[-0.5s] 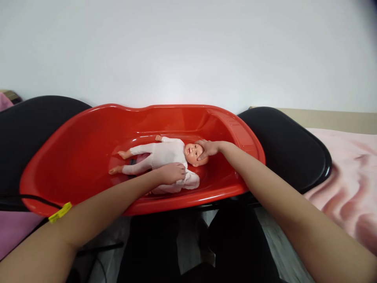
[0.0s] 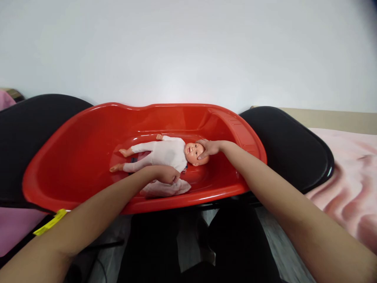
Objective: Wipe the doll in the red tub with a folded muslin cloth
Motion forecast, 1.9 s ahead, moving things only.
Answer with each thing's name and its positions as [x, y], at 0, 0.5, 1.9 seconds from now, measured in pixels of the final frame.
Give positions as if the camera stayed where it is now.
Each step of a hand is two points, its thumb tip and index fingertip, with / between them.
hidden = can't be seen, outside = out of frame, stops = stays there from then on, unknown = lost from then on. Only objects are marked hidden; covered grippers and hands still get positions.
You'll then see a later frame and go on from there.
white muslin cloth: [167, 187] [177, 161] [140, 145]
left hand: [174, 180]/[173, 177] [176, 155]/[179, 147] [139, 141]/[136, 142]

